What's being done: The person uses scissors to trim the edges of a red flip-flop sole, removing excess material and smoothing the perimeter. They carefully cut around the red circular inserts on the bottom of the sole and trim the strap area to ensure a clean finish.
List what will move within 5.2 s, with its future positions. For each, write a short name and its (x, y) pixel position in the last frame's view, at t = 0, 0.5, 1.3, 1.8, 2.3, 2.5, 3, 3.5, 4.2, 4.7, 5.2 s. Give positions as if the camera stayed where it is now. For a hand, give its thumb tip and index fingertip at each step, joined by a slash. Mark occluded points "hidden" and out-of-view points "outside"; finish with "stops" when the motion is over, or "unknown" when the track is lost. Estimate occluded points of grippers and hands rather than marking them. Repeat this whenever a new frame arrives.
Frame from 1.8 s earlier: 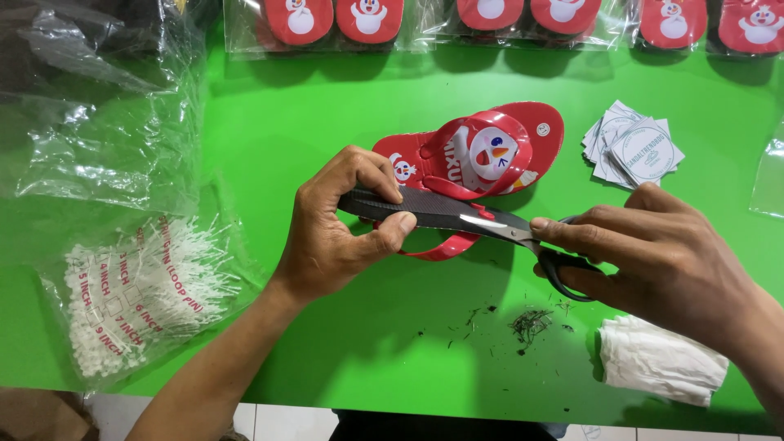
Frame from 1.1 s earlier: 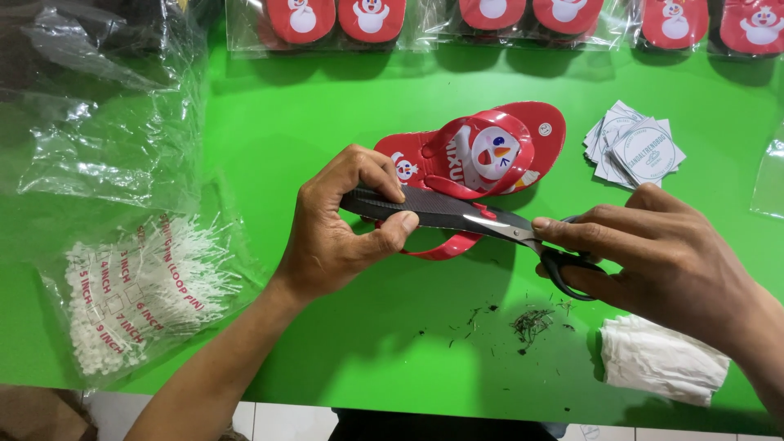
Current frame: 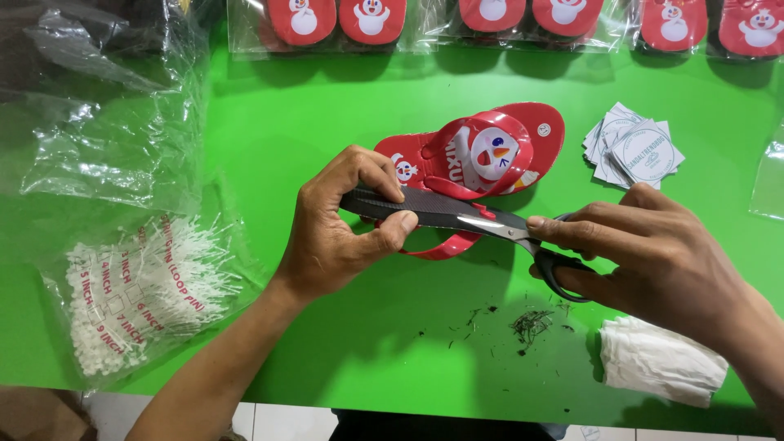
red flip-flop with black sole: (436, 212) (436, 212) (440, 217) (455, 234) (464, 234) (459, 236) (451, 202) (397, 187) (388, 194) stops
black-handled scissors: (533, 245) (532, 245) (528, 233) (543, 239) (548, 217) (559, 204) (606, 188) (542, 246) (538, 254) (540, 254) (544, 251)
left hand: (409, 216)/(392, 203) (409, 215)/(392, 204) (413, 218)/(396, 206) (428, 230)/(421, 213) (460, 229)/(488, 211) (446, 212)/(449, 201) (431, 262)/(432, 220) (407, 228)/(391, 179) (393, 229)/(377, 184) stops
right hand: (550, 267)/(535, 229) (550, 270)/(533, 229) (533, 263)/(532, 207) (533, 264)/(545, 219) (545, 248)/(547, 196) (551, 242)/(552, 190) (566, 230)/(589, 190) (526, 290)/(544, 228) (536, 284)/(542, 237) stops

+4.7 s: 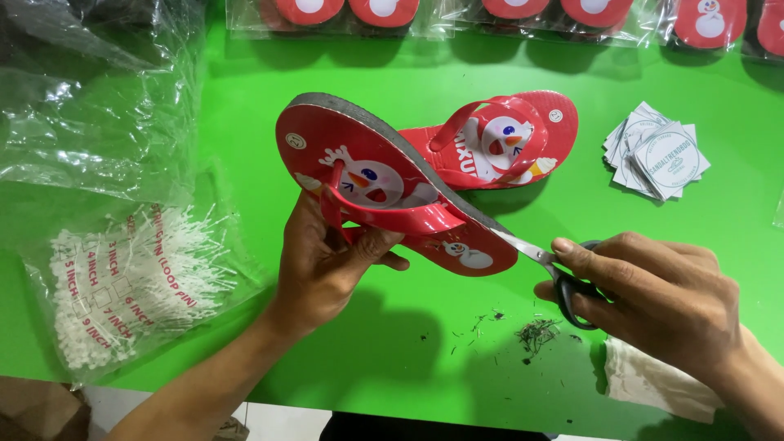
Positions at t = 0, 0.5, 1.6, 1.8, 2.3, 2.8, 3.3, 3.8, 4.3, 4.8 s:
red flip-flop with black sole: (392, 196) (397, 192) (451, 232) (461, 240) (381, 266) (340, 312) (347, 287) (347, 283) (345, 275) (372, 299)
black-handled scissors: (552, 265) (556, 260) (599, 242) (571, 251) (503, 315) (367, 365) (387, 314) (386, 328) (440, 270) (511, 240)
left hand: (400, 232)/(382, 174) (401, 231)/(384, 178) (422, 296)/(394, 235) (431, 303)/(405, 229) (362, 262)/(359, 228) (294, 198)/(366, 244) (328, 201)/(411, 220) (336, 188)/(420, 217) (324, 174)/(411, 213) (367, 269)/(399, 197)
right hand: (548, 294)/(557, 251) (551, 295)/(558, 249) (567, 307)/(584, 206) (532, 316)/(567, 203) (453, 340)/(492, 272) (368, 395)/(364, 337) (389, 332)/(390, 284) (389, 345)/(391, 304) (486, 300)/(441, 239) (527, 293)/(531, 248)

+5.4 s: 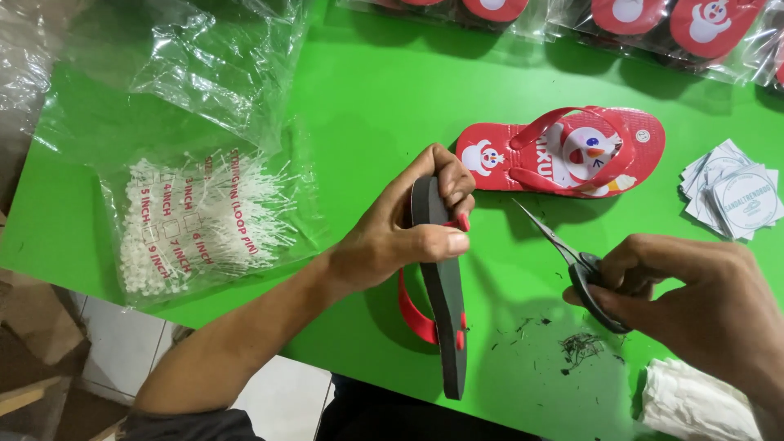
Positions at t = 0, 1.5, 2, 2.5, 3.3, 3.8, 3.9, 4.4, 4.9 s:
red flip-flop with black sole: (441, 284) (456, 280) (444, 278) (462, 255) (484, 273) (493, 273) (494, 263) (490, 251) (487, 246)
black-handled scissors: (576, 261) (554, 236) (533, 237) (535, 234) (566, 242) (567, 250) (573, 249) (561, 240) (552, 237)
left hand: (451, 237)/(446, 196) (480, 202)/(510, 175) (460, 207)/(493, 177) (491, 257)/(491, 136) (507, 247)/(515, 161) (509, 249)/(510, 163) (501, 236)/(493, 150) (499, 236)/(482, 154) (493, 236)/(476, 153)
right hand: (587, 298)/(609, 299) (541, 263)/(552, 242) (547, 251)/(547, 232) (551, 251)/(547, 236) (575, 264)/(581, 244) (576, 275)/(586, 250) (579, 277)/(586, 254) (568, 257)/(585, 244) (560, 253)/(571, 242)

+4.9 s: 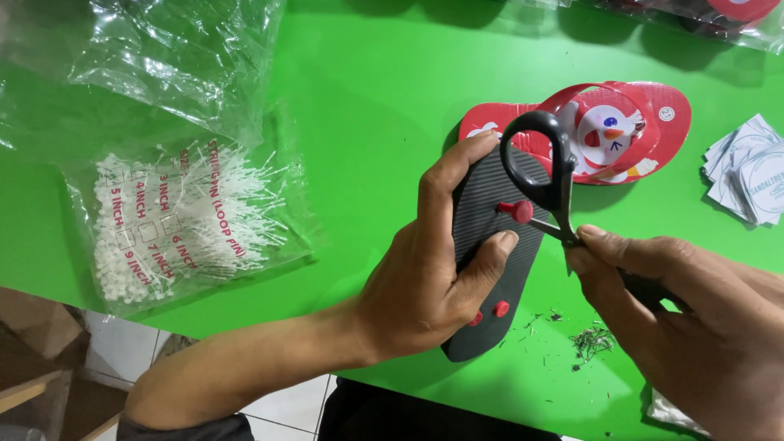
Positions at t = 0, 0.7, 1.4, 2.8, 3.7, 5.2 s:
red flip-flop with black sole: (499, 251) (476, 266) (447, 315) (429, 353) (428, 350) (426, 359)
black-handled scissors: (568, 235) (545, 235) (564, 280) (554, 307) (556, 291) (547, 295)
left hand: (506, 239)/(486, 145) (524, 251)/(489, 156) (512, 243)/(537, 209) (517, 286)/(535, 290) (520, 297)/(544, 277) (518, 317)/(534, 282)
right hand: (578, 252)/(590, 241) (554, 263)/(576, 250) (615, 312)/(593, 262) (571, 326)/(575, 311) (566, 316)/(576, 314) (560, 321)/(563, 315)

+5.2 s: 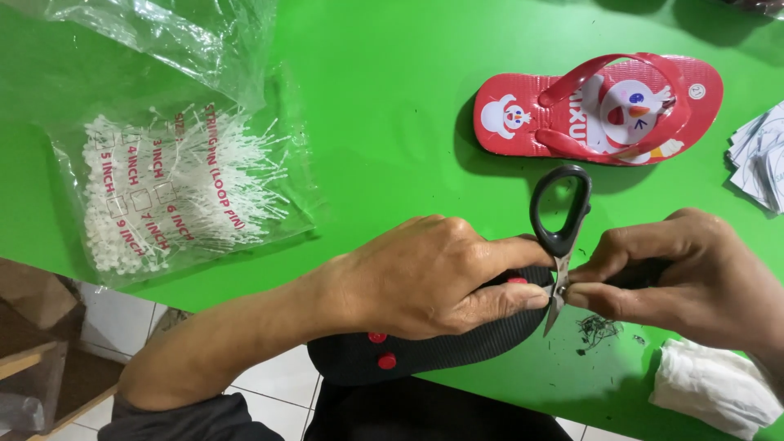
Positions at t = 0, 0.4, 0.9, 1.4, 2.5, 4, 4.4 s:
red flip-flop with black sole: (435, 341) (438, 341) (436, 336) (433, 343) (434, 347) (478, 260) (520, 221)
black-handled scissors: (561, 279) (561, 280) (579, 282) (557, 283) (553, 279) (651, 233) (693, 188)
left hand: (536, 299)/(550, 264) (538, 299)/(551, 267) (539, 286)/(554, 248) (535, 294)/(529, 250) (538, 305)/(541, 263) (541, 281)/(561, 180) (519, 320)/(523, 311)
right hand: (575, 305)/(577, 299) (578, 301)/(577, 302) (586, 313)/(595, 297) (567, 310)/(572, 299) (568, 294)/(566, 298) (649, 257)/(650, 247) (673, 229)/(678, 210)

